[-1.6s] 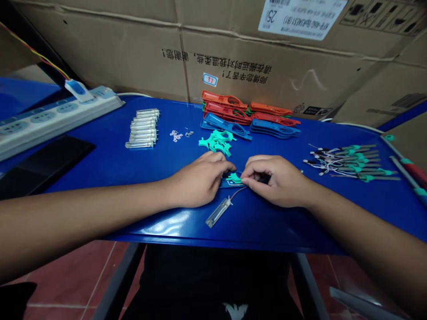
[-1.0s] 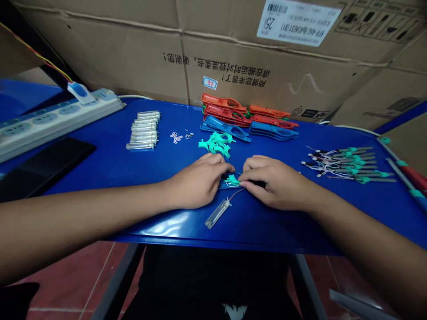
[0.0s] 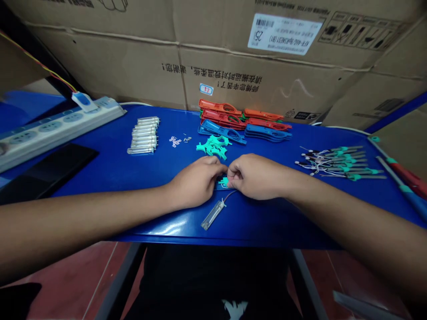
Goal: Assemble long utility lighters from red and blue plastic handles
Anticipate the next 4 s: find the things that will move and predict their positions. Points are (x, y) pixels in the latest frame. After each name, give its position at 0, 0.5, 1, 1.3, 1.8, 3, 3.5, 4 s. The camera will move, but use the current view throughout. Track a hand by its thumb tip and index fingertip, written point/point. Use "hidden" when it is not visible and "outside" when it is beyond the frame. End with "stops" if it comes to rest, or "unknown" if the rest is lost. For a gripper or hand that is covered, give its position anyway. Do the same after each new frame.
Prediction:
blue utility lighter with metal nozzle: (228, 184) (239, 183) (239, 183) (234, 185) (233, 183) (236, 179) (236, 179) (228, 179)
clear gas tank: (213, 214) (213, 214) (227, 205) (221, 205) (215, 182) stops
left hand: (212, 177)/(229, 178) (221, 173)/(236, 174) (232, 206)/(221, 197) (219, 211)/(218, 206) (215, 186)/(215, 182) (223, 179)/(225, 180) (220, 185)/(221, 180) (222, 184)/(222, 180)
right hand: (236, 186)/(232, 188) (242, 174)/(245, 179) (243, 180)/(236, 180) (241, 186)/(235, 186) (235, 186)/(229, 185) (239, 176)/(245, 179) (239, 177)/(239, 175) (234, 178)/(232, 177)

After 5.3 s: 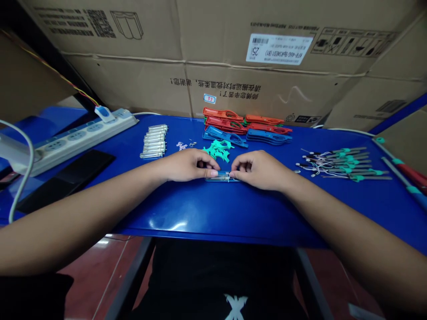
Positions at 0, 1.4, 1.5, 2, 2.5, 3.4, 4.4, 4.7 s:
blue utility lighter with metal nozzle: (228, 176) (238, 177) (242, 177) (242, 175) (242, 177) (244, 177) stops
left hand: (218, 176)/(219, 172) (229, 178)/(235, 172) (229, 177)/(234, 171) (227, 177)/(233, 178) (227, 177)/(234, 178) (227, 178)/(234, 179) (224, 178)/(234, 181) (226, 179)/(235, 176)
right hand: (231, 175)/(233, 176) (236, 173)/(244, 181) (241, 168)/(250, 178) (252, 180)/(246, 183) (254, 181)/(249, 185) (265, 178)/(260, 175) (268, 151)/(265, 150) (275, 143)/(275, 139)

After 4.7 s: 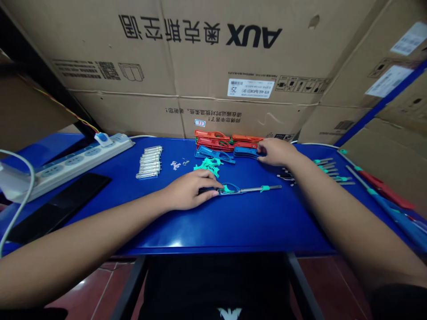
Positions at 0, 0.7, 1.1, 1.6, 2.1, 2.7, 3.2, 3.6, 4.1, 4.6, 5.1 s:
blue utility lighter with metal nozzle: (234, 189) (231, 190) (230, 191) (227, 190) (227, 191) (227, 195) (223, 194) (221, 192) (223, 188) (215, 189) (200, 168)
blue handle cover half: (248, 151) (249, 154) (220, 183) (217, 189) (218, 191) (219, 196) (215, 194) (215, 192) (218, 188) (213, 189) (192, 183)
left hand: (217, 193)/(225, 190) (210, 176)/(216, 167) (213, 191)/(214, 179) (209, 204)/(211, 185) (208, 200)/(210, 188) (213, 198)/(209, 195) (208, 202)/(210, 199) (214, 195)/(207, 195) (217, 193)/(213, 186) (213, 189)/(211, 190) (207, 156)/(206, 164)
right hand: (258, 158)/(258, 154) (258, 149)/(257, 150) (227, 180)/(221, 175) (228, 196)/(219, 186) (228, 200)/(221, 186) (256, 198)/(253, 191) (253, 196)/(251, 190) (232, 195)/(225, 193) (226, 191)/(225, 190) (220, 193)/(221, 190) (217, 174)/(219, 170)

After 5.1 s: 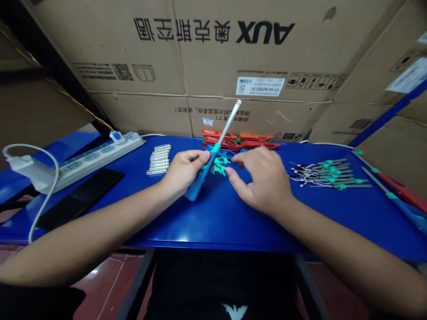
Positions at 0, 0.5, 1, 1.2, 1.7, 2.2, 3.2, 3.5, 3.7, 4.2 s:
blue utility lighter with metal nozzle: (208, 165) (211, 164) (224, 153) (227, 149) (236, 145) (229, 166) (218, 198) (220, 199) stops
blue handle cover half: (200, 180) (219, 174) (231, 160) (234, 156) (243, 153) (237, 170) (234, 202) (237, 203) stops
blue utility lighter with metal nozzle: (404, 208) (404, 208) (404, 208) (404, 208) (404, 208) (404, 208) (418, 219) (418, 218) outside (395, 202)
left hand: (216, 153)/(214, 162) (207, 151)/(211, 153) (216, 159)/(213, 181) (230, 197)/(209, 204) (230, 219)/(208, 217) (228, 232)/(222, 232) (222, 209)/(226, 194) stops
right hand: (225, 172)/(227, 167) (216, 189)/(216, 182) (228, 167)/(220, 164) (232, 165)/(225, 161) (237, 162)/(230, 157) (234, 175)/(227, 163) (417, 230)/outside (415, 224)/outside outside (380, 211)/(399, 200)

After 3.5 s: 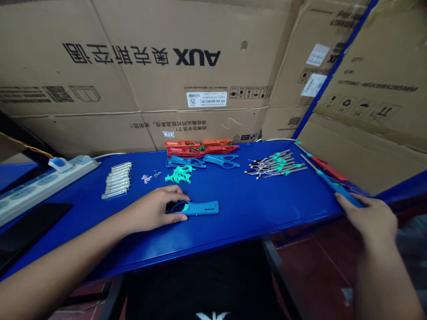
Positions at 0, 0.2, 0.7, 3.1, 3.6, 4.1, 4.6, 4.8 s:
blue utility lighter with metal nozzle: (185, 208) (186, 209) (188, 207) (189, 197) (189, 197) (189, 197) (203, 196) (204, 195)
blue handle cover half: (197, 208) (198, 208) (200, 208) (191, 195) (191, 195) (191, 195) (204, 193) (204, 193)
blue utility lighter with metal nozzle: (336, 187) (343, 186) (301, 179) (180, 217) stops
small red and purple screwdriver: hidden hidden hidden (288, 138) (215, 164) (220, 174) (227, 184) (227, 187)
left hand: (187, 217)/(193, 203) (186, 217)/(193, 203) (187, 216)/(194, 202) (188, 187)/(188, 189) (194, 182)/(192, 187) (211, 184)/(209, 187) (212, 198)/(214, 190) (212, 197)/(214, 190)
right hand: (334, 192)/(346, 196) (342, 192)/(356, 189) (300, 188)/(308, 177) (283, 144)/(293, 136) (207, 171)/(207, 167) (207, 181)/(207, 182) (219, 189)/(217, 192) (221, 190)/(217, 194)

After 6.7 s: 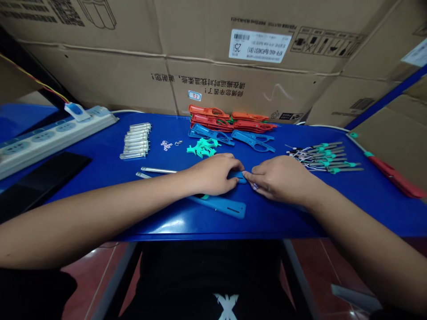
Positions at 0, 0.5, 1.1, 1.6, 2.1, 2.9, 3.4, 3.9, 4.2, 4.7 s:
small red and purple screwdriver: (256, 186) (279, 125) (260, 153) (260, 149) (253, 152) (255, 154) (255, 152) (253, 151) (253, 157) (253, 158)
left hand: (237, 180)/(243, 172) (239, 180)/(246, 171) (240, 181)/(246, 171) (249, 175)/(249, 172) (251, 173)/(250, 173) (247, 171)/(251, 176) (251, 173)/(250, 178) (252, 170)/(254, 177) (252, 171)/(255, 175) (249, 170)/(251, 178)
right hand: (252, 182)/(245, 179) (272, 129)/(256, 128) (261, 138)/(259, 148) (245, 147)/(250, 147) (254, 152)/(257, 153) (263, 153)/(262, 149) (249, 159)/(253, 151) (255, 153)/(260, 147) (249, 151)/(276, 147) (248, 145)/(271, 144)

